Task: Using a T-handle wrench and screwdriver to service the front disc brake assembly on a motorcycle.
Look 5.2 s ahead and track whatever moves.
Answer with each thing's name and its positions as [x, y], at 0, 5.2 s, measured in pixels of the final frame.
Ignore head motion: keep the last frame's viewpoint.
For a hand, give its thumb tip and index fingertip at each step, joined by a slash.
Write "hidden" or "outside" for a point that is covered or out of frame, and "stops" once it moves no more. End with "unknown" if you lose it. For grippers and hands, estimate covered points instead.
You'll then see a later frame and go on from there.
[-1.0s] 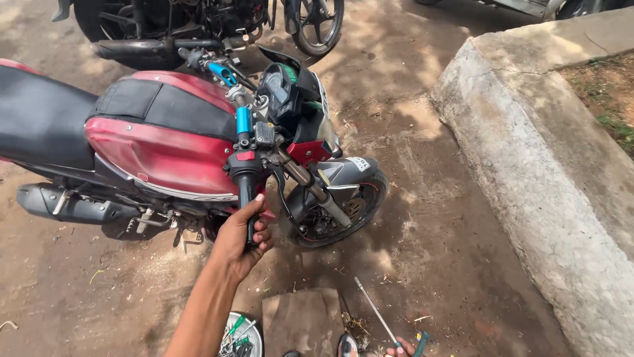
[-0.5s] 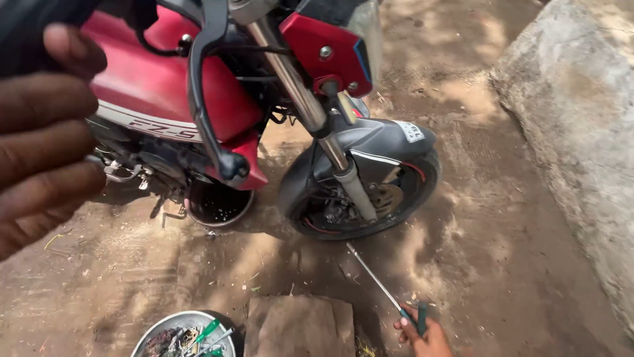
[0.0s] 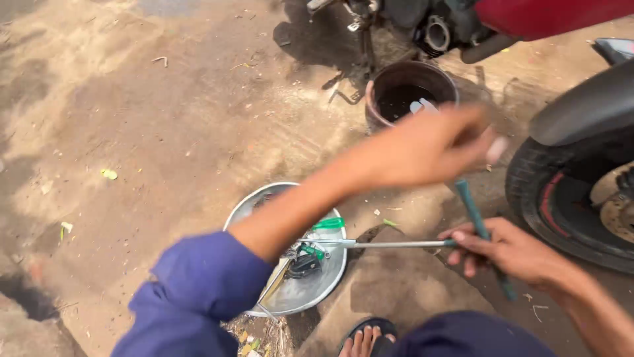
T-handle socket wrench: [421, 244] outside
left hand: [478, 163]/[470, 111] outside
right hand: [454, 244]/[449, 255] outside

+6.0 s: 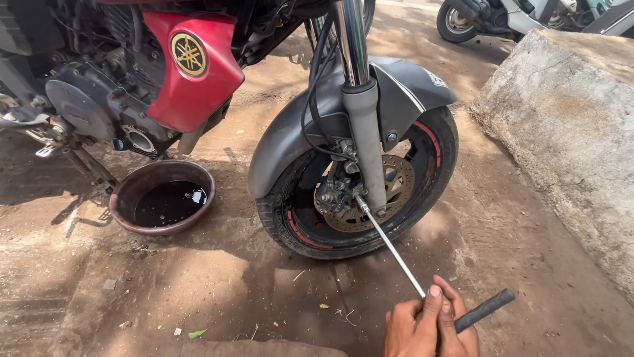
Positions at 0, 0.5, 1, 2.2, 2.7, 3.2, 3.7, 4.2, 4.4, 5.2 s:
T-handle socket wrench: [406, 270] [412, 275] [421, 274] [411, 280] [393, 272] [394, 283] [396, 282] [405, 271] [408, 275] [398, 274]
left hand: [436, 287]/[440, 324] [445, 307]/[441, 331] [456, 307]/[446, 342] [443, 353]/[425, 351] [430, 353]/[405, 356] outside outside [415, 282]/[421, 291] [401, 259]/[409, 264] [398, 259]/[401, 268]
right hand: [449, 306]/[438, 286] [553, 255]/[485, 261] [572, 271]/[508, 285] [492, 275]/[492, 314] [424, 322]/[461, 331] [413, 352]/[464, 351] [419, 349]/[461, 334] [477, 297]/[455, 296] [484, 306]/[466, 319] [477, 312]/[458, 322]

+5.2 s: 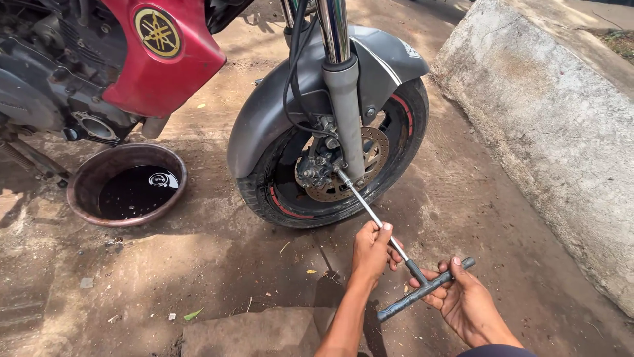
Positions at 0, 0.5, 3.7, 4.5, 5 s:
left hand: [389, 223]/[391, 230] [406, 233]/[399, 248] [418, 298]/[408, 293] [415, 249]/[414, 270] [410, 243]/[413, 267]
right hand: [458, 259]/[442, 270] [448, 259]/[433, 274] [431, 241]/[437, 265] outside outside

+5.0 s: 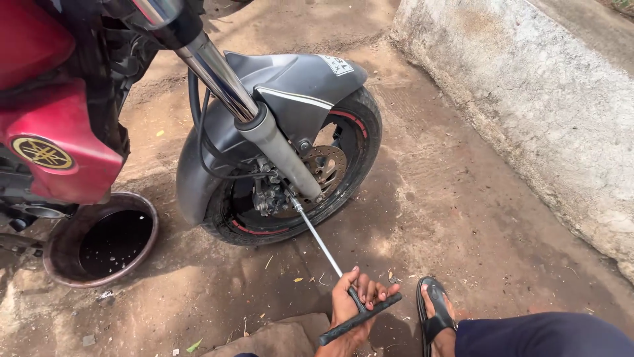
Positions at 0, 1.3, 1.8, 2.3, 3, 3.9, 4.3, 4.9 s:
T-handle socket wrench: [334, 265] [336, 260] [353, 266] [354, 275] [358, 283] [363, 275] [352, 267] [355, 283]
left hand: [354, 267]/[357, 295] [331, 252]/[355, 279] [360, 258]/[366, 275] [359, 264]/[361, 274] [355, 335]/[325, 346] [366, 270]/[373, 273] [359, 273]/[362, 265] [367, 291]/[367, 277]
right hand: [619, 204]/[585, 195] [441, 281]/[437, 279] [390, 308]/[387, 309] [389, 309]/[384, 312] [380, 308]/[376, 309] outside/[359, 343] [388, 317]/[386, 303] outside/[352, 349]

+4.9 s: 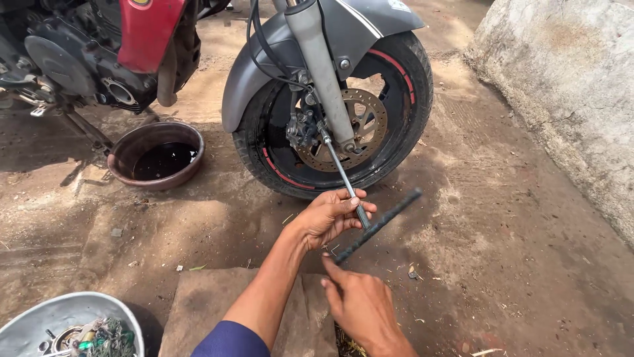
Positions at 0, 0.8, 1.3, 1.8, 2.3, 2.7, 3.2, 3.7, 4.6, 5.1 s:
left hand: [359, 203]/[364, 196] [356, 195]/[362, 189] [356, 200]/[362, 192] [356, 197]/[362, 188] [354, 195]/[359, 183] [352, 195]/[357, 181] [348, 191]/[352, 177] stops
right hand: [331, 277]/[326, 248] [376, 254]/[375, 251] [362, 276]/[359, 246] [345, 270]/[347, 213] [391, 241]/[413, 203] [378, 267]/[390, 242] [368, 274]/[372, 247] [339, 286]/[334, 246] [376, 246]/[410, 201] [377, 249]/[409, 208]

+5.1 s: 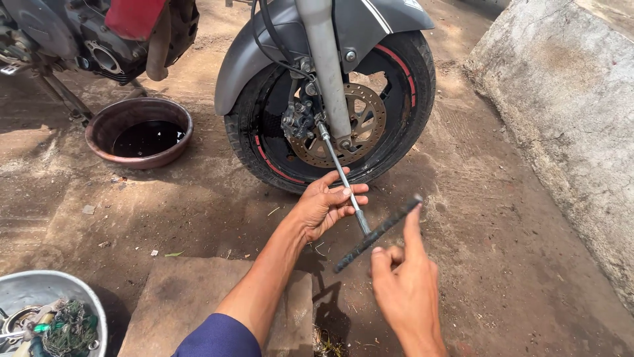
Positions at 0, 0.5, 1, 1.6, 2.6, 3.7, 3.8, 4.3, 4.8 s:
T-handle socket wrench: [350, 192] [349, 191] [347, 193] [346, 194] [348, 202] [332, 256] [327, 246] [365, 177] [356, 172]
left hand: [348, 189]/[346, 169] [349, 191]/[347, 170] [346, 189]/[345, 167] [346, 191]/[343, 169] [341, 184]/[337, 156] [71, 281]/[68, 284] [26, 342]/[8, 350] [214, 199]/[213, 203] [351, 159]/[340, 145]
right hand: [372, 252]/[408, 211] [376, 259]/[394, 235] [370, 266]/[388, 247] [376, 259]/[414, 224] [362, 264]/[372, 244] [370, 286]/[366, 278] [370, 276]/[366, 266] [389, 222]/[386, 209] [373, 211]/[375, 198]

